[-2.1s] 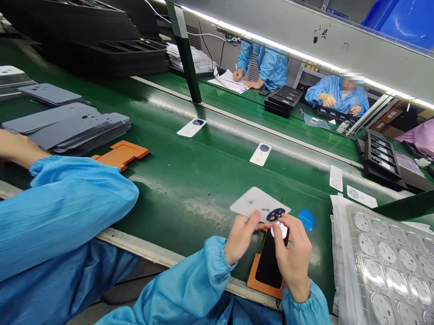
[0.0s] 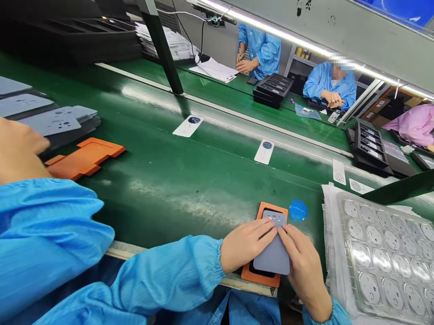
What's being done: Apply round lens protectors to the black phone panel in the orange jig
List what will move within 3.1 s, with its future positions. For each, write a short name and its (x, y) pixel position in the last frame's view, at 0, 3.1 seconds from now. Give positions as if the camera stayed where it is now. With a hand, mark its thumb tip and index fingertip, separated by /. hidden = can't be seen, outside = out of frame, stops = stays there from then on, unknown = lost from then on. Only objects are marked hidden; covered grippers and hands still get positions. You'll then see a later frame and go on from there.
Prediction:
white phone back cover: (273, 244) (318, 167)
left hand: (266, 239)/(279, 232) (248, 181)/(243, 199)
right hand: (292, 246)/(281, 229) (304, 168)/(310, 165)

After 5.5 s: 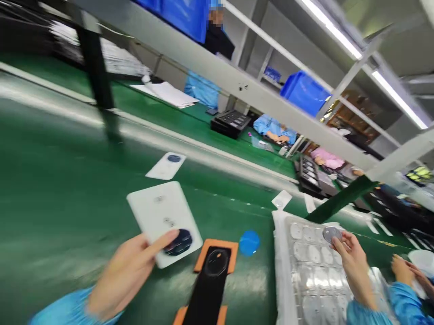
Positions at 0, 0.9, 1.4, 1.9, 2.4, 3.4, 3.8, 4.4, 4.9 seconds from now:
white phone back cover: hidden (168, 230) (203, 247) (201, 252) (214, 263) (217, 266) (214, 254) (221, 294) (221, 291)
round white lens protector: (332, 235) (202, 267) (187, 276) (187, 276) (187, 276) (187, 276) (187, 276) hidden hidden
right hand: (334, 240)/(338, 237) (215, 280)/(208, 278) (212, 254)/(212, 252) (213, 254)/(210, 252) (213, 253)/(212, 247) (217, 249)/(215, 246) (222, 245)/(218, 247) (241, 280)/(233, 263) (234, 285)/(223, 271)

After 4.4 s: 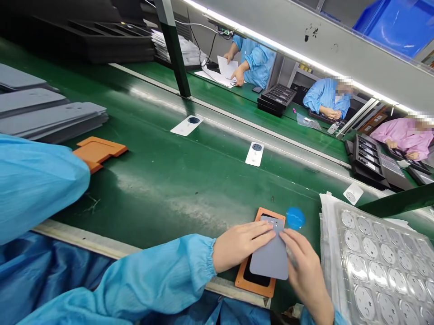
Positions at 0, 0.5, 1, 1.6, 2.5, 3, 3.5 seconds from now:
white phone back cover: (270, 248) (269, 245) (265, 250) (264, 250) (289, 249) (301, 200) hidden
left hand: (260, 243)/(275, 235) (259, 237)/(270, 232) (257, 242)/(266, 234) (252, 246)/(267, 232) (279, 252)/(278, 255) (271, 211)/(268, 212) (257, 191)/(253, 200)
right hand: (291, 246)/(284, 231) (285, 248)/(275, 234) (282, 254)/(271, 237) (284, 262)/(271, 244) (300, 247)/(295, 248) (285, 205)/(290, 199) unknown

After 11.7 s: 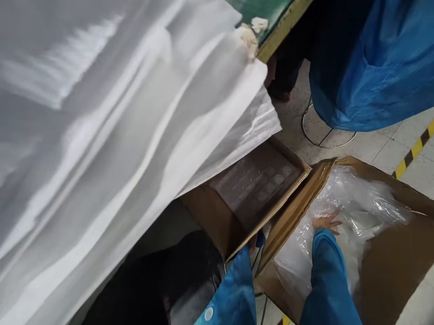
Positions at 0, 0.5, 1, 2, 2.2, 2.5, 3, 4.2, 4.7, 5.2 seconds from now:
clear plastic film: (339, 230) (324, 247) hidden hidden hidden hidden hidden hidden hidden hidden
right hand: (311, 216)/(320, 215) (321, 255)/(323, 259) unknown

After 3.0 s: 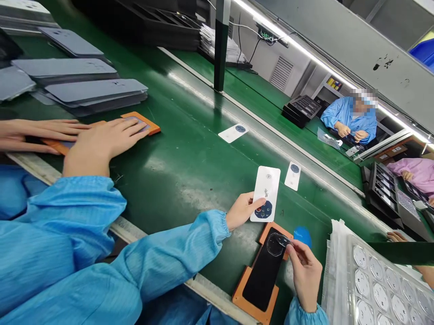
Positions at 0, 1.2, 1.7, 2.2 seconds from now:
white phone back cover: (265, 194) (272, 216) (274, 220) (277, 218)
left hand: (268, 200)/(268, 202) (277, 222)/(283, 218) (278, 226)/(286, 217) (276, 220)/(283, 215)
right hand: (289, 247)/(289, 241) (282, 223)/(280, 223) (284, 226)/(282, 223) (295, 227)/(291, 229)

